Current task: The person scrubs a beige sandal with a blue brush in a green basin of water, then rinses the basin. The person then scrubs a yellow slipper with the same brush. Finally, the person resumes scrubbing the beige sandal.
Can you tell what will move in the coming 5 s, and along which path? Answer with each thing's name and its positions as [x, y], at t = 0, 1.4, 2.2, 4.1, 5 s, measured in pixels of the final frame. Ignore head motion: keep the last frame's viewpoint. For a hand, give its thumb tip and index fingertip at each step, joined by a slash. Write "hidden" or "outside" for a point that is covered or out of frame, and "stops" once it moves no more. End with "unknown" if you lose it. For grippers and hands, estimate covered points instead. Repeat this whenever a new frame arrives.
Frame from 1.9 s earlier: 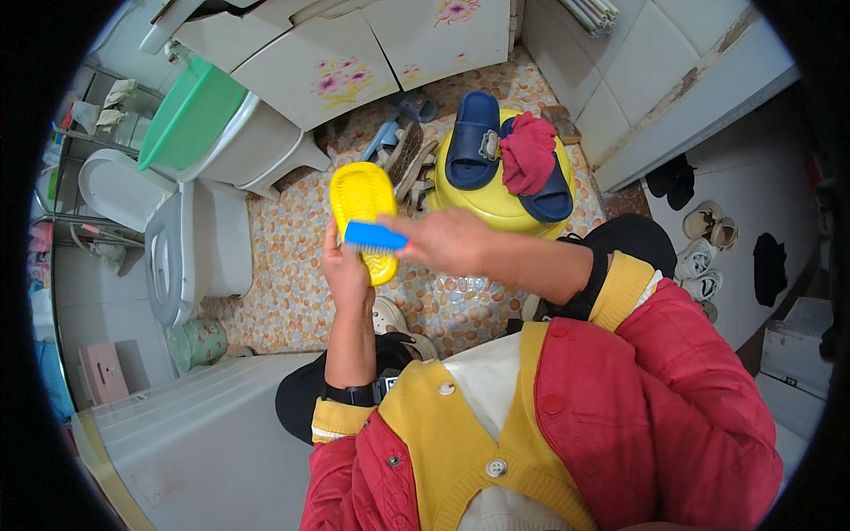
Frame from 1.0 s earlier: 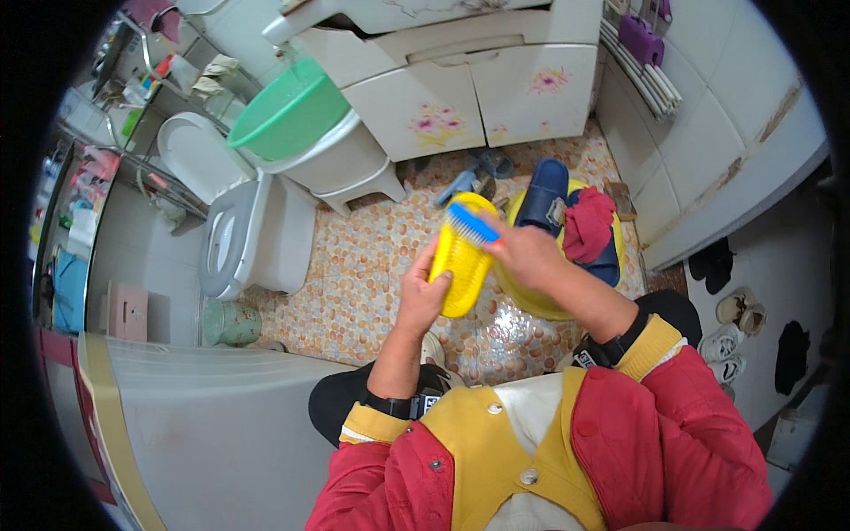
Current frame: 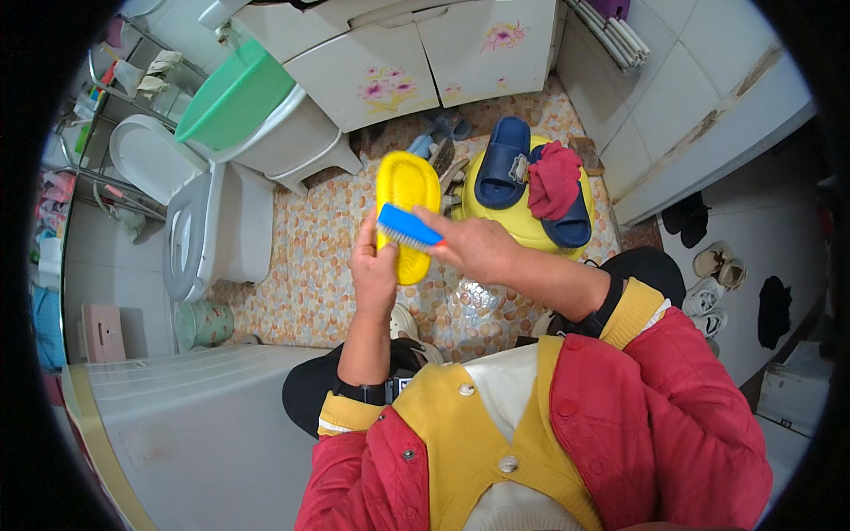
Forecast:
yellow slipper: [408, 210] [199, 123] [196, 97] [235, 77] [235, 77]
blue scrub brush: [416, 230] [544, 83] [542, 94] [508, 121] [458, 137]
beige sandal: [442, 158] [442, 158] [442, 158] [411, 177] [406, 174]
beige sandal: [453, 179] [453, 179] [453, 179] [434, 187] [443, 199]
left hand: [394, 242]/[381, 208] [179, 143]/[182, 128] [199, 102]/[185, 101] [400, 200]/[410, 193] [396, 195]/[413, 182]
right hand: [431, 250]/[417, 209] [554, 106]/[543, 97] [551, 110]/[543, 108] [522, 139]/[514, 130] [469, 167]/[457, 128]

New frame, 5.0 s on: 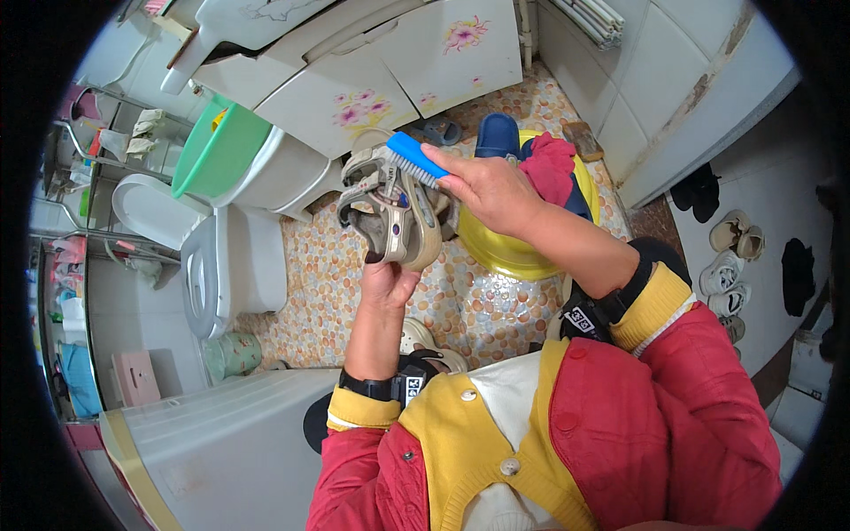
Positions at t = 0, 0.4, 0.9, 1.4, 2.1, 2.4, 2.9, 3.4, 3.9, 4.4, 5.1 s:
blue scrub brush: [422, 161] [438, 150] [501, 145] [555, 113] [429, 142] [369, 249] [386, 253] [398, 234] [404, 207] [418, 166] [413, 186]
beige sandal: [381, 206] [359, 204] [457, 181] [505, 150] [359, 204] [394, 206] [367, 218] [365, 226] [410, 239] [445, 243] [420, 253]
beige sandal: [424, 223] [400, 225] [458, 224] [464, 208] [477, 172] stops
left hand: [378, 225]/[397, 206] [369, 232]/[377, 213] [466, 229]/[463, 205] [509, 229]/[508, 221] [335, 215]/[364, 189] [355, 229]/[390, 208] [334, 235]/[367, 213] [341, 240]/[377, 218] [381, 237]/[417, 229] [441, 285]/[430, 232] [388, 280]/[431, 248]
right hand: [440, 190]/[420, 152] [458, 175]/[443, 147] [482, 204]/[492, 183] [535, 158]/[535, 145] [453, 179]/[443, 143] [413, 265]/[374, 236] [426, 265]/[388, 240] [436, 247]/[402, 223] [429, 227]/[404, 194] [438, 192]/[422, 158] [444, 201]/[425, 172]

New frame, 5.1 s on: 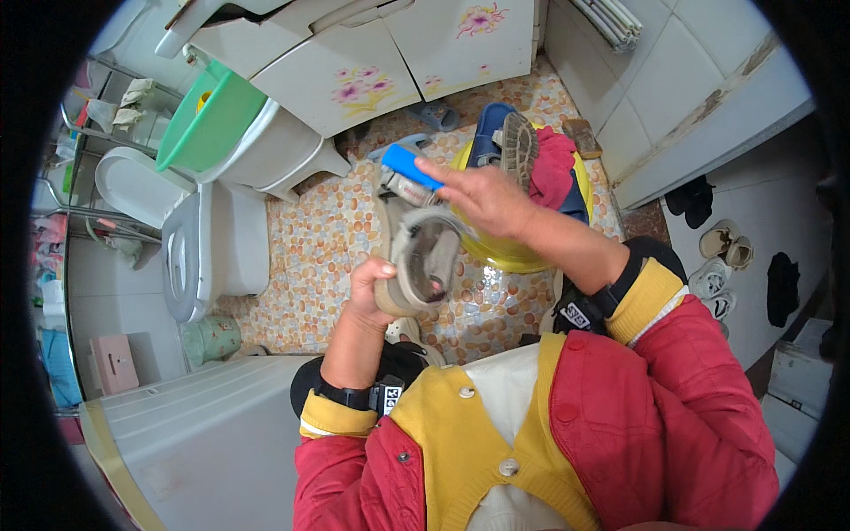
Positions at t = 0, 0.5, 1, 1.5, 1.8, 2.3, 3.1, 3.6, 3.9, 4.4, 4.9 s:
blue scrub brush: [416, 169] [399, 178] [396, 193] [424, 154] [412, 177] [489, 172] [450, 106] [416, 139] [442, 122] [386, 228] [424, 162]
beige sandal: [418, 239] [420, 221] [385, 196] [413, 206] [408, 209] [433, 182] [429, 202] [377, 196] [384, 193] [368, 193] [388, 207]
left hand: [385, 266]/[430, 234] [424, 255]/[405, 205] [411, 247]/[346, 192] [421, 254]/[347, 186] [414, 253]/[349, 185] [404, 248]/[405, 212] [368, 248]/[423, 213] [373, 227]/[376, 207] [386, 237]/[361, 193] [379, 232]/[343, 202] [393, 240]/[359, 203]
right hand: [448, 187]/[430, 155] [443, 203]/[419, 171] [434, 209]/[409, 175] [439, 198]/[419, 169] [441, 202]/[427, 171] [477, 123]/[477, 154] [479, 125]/[466, 134] [454, 183]/[429, 155] [465, 168]/[453, 112] [431, 235]/[400, 211] [438, 203]/[423, 174]

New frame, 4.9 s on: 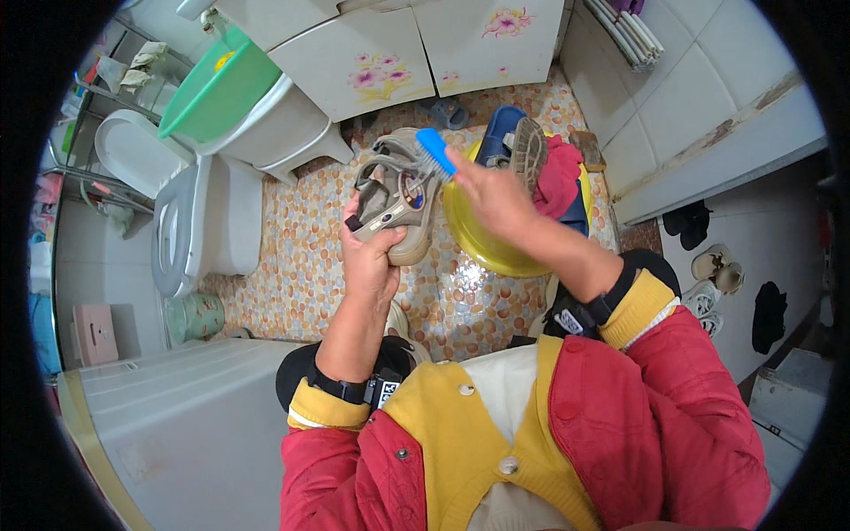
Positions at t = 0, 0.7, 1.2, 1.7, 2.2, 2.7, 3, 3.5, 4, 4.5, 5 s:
blue scrub brush: [438, 155] [409, 189] [405, 199] [462, 125] [404, 181] [444, 159] [428, 166] [405, 217] [389, 233] [402, 183] [433, 137]
beige sandal: [396, 196] [378, 200] [382, 198] [392, 190] [368, 199] [396, 187] [395, 204] [348, 203] [327, 198] [416, 206] [432, 225]
left hand: [398, 230]/[366, 189] [389, 230]/[353, 196] [387, 228]/[353, 195] [383, 232]/[362, 195] [369, 218]/[374, 206] [391, 216]/[381, 180] [359, 205]/[406, 183] [327, 204]/[363, 192] [321, 209]/[356, 194] [404, 221]/[398, 198] [390, 257]/[426, 227]
right hand: [447, 197]/[435, 167] [436, 213]/[421, 184] [437, 221]/[417, 190] [469, 152]/[461, 125] [435, 193]/[421, 162] [426, 215]/[427, 174] [423, 213]/[416, 178] [437, 233]/[411, 207] [427, 255]/[393, 230] [439, 208]/[414, 177] [458, 175]/[440, 141]

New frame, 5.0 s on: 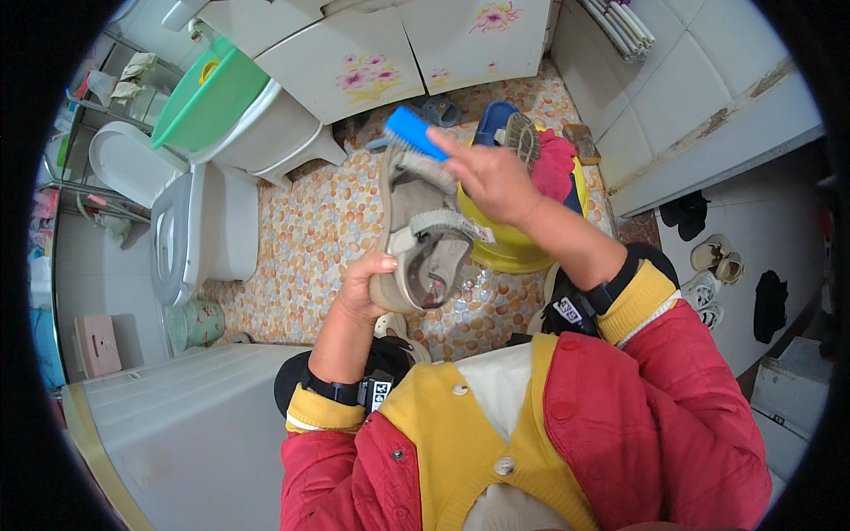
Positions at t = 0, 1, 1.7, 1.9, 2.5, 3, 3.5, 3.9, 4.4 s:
blue scrub brush: [421, 137] [488, 93] [619, 85] [618, 86] [611, 83] [509, 102] [434, 109] [390, 140] [387, 170]
beige sandal: [422, 226] [163, 84] [185, 70] [192, 66] [215, 54] stops
beige sandal: [519, 141] [519, 141] [533, 154] [535, 154] [522, 167] [570, 136] [298, 332] [392, 255] [372, 250]
left hand: [381, 260]/[418, 227] [140, 101]/[157, 98] [497, 197]/[480, 188] [502, 200]/[482, 187] [500, 199]/[484, 188] [430, 191]/[438, 153] [338, 203]/[378, 187] [416, 261]/[416, 215] [357, 253]/[397, 222]
right hand: [447, 175]/[427, 141] [513, 131]/[504, 106] [605, 93]/[605, 94] [604, 95]/[601, 91] [593, 99]/[587, 90] [491, 137]/[494, 135] [437, 153]/[435, 144] [422, 182]/[400, 148] [420, 192]/[393, 164]

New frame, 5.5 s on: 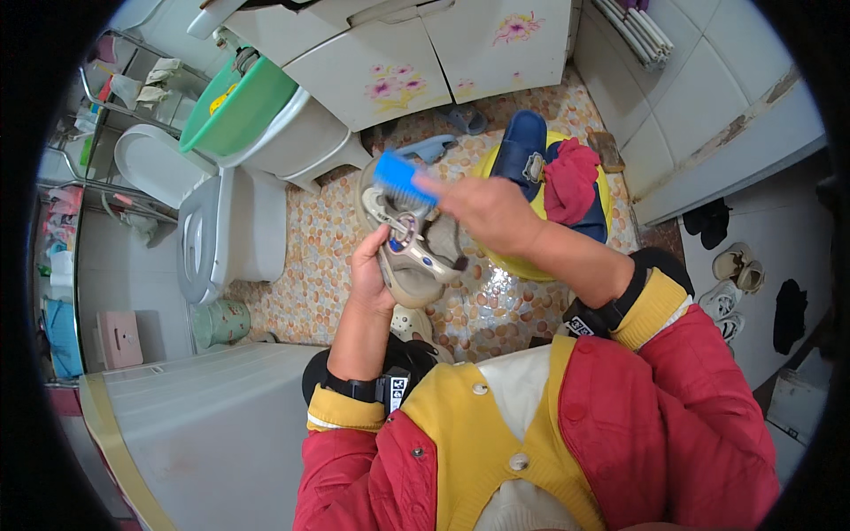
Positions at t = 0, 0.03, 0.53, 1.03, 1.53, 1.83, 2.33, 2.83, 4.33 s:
blue scrub brush: [408, 182] [409, 194] [441, 145] [415, 176] [439, 148] [430, 186] [419, 214] [439, 178] [404, 198]
beige sandal: [412, 235] [417, 241] [424, 232] [400, 226] [369, 212] [419, 235] [400, 227] [372, 224] [343, 224]
left hand: [385, 239]/[417, 219] [388, 238]/[419, 221] [388, 214]/[430, 207] [375, 214]/[410, 203] [324, 207]/[362, 181] [369, 210]/[412, 204] [367, 208]/[407, 196] [340, 209]/[368, 197] [301, 229]/[325, 195]
right hand: [456, 202]/[436, 174] [450, 219]/[426, 193] [462, 177]/[454, 149] [441, 202]/[422, 166] [470, 169]/[456, 135] [457, 209]/[438, 185] [439, 233]/[418, 209] [466, 197]/[449, 174] [441, 231]/[416, 197]

